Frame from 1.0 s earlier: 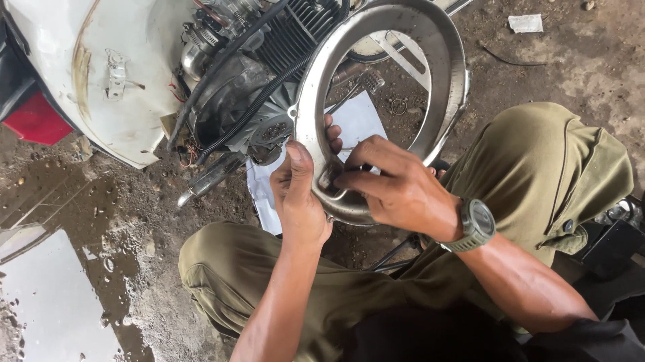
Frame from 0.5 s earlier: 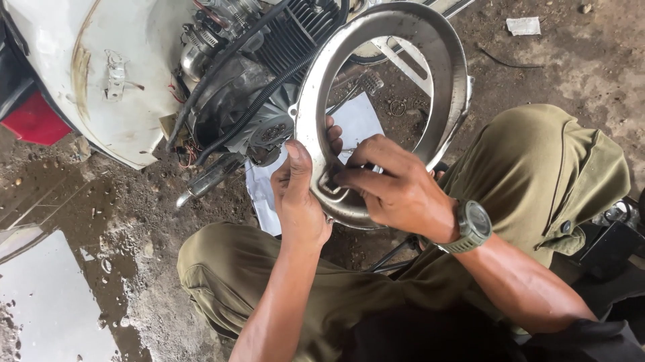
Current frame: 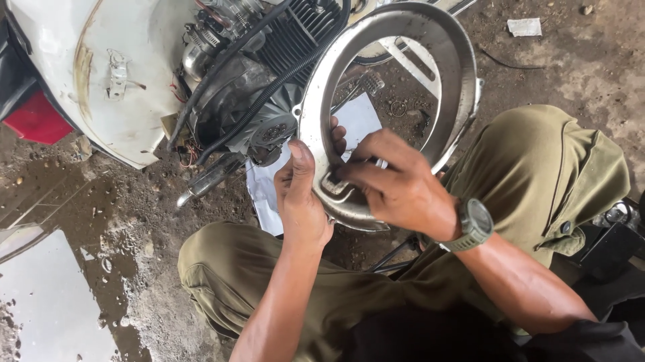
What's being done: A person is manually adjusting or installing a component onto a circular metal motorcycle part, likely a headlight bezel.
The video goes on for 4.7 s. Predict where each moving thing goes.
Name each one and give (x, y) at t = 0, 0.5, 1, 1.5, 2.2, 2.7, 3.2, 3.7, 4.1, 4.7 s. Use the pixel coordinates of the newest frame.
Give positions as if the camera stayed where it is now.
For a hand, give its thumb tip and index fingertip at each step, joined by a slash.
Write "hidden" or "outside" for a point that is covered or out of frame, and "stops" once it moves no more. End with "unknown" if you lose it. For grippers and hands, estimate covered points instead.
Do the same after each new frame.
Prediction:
right hand: (344, 174)/(345, 183) (349, 161)/(352, 171) (351, 160)/(354, 169) (355, 165)/(357, 177) (350, 176)/(350, 186) (357, 164)/(357, 175) (354, 162)/(353, 174) (350, 168)/(348, 179) (350, 169)/(353, 182) (351, 173)/(349, 187)

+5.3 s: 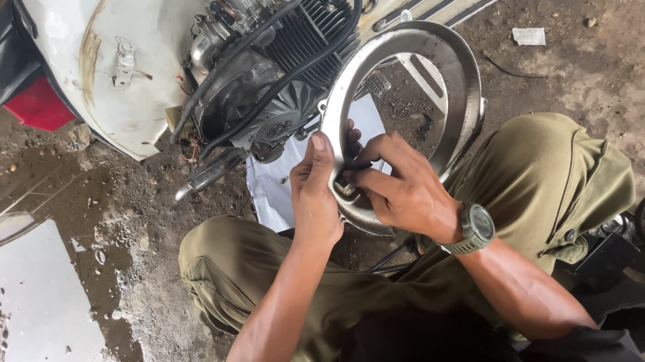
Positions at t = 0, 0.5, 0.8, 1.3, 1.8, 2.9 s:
small dark piece of sandpaper: (347, 175) (351, 169) (349, 173) (355, 166) (357, 161) (345, 183)
left hand: (321, 137)/(352, 125) (319, 136)/(353, 124) (317, 136)/(349, 125) (317, 137)/(350, 123) (303, 136)/(343, 124) (318, 134)/(352, 125)
right hand: (362, 169)/(357, 186) (367, 164)/(362, 181) (365, 170)/(361, 186) (371, 164)/(359, 179) (369, 155)/(364, 163) (349, 176)/(348, 185)

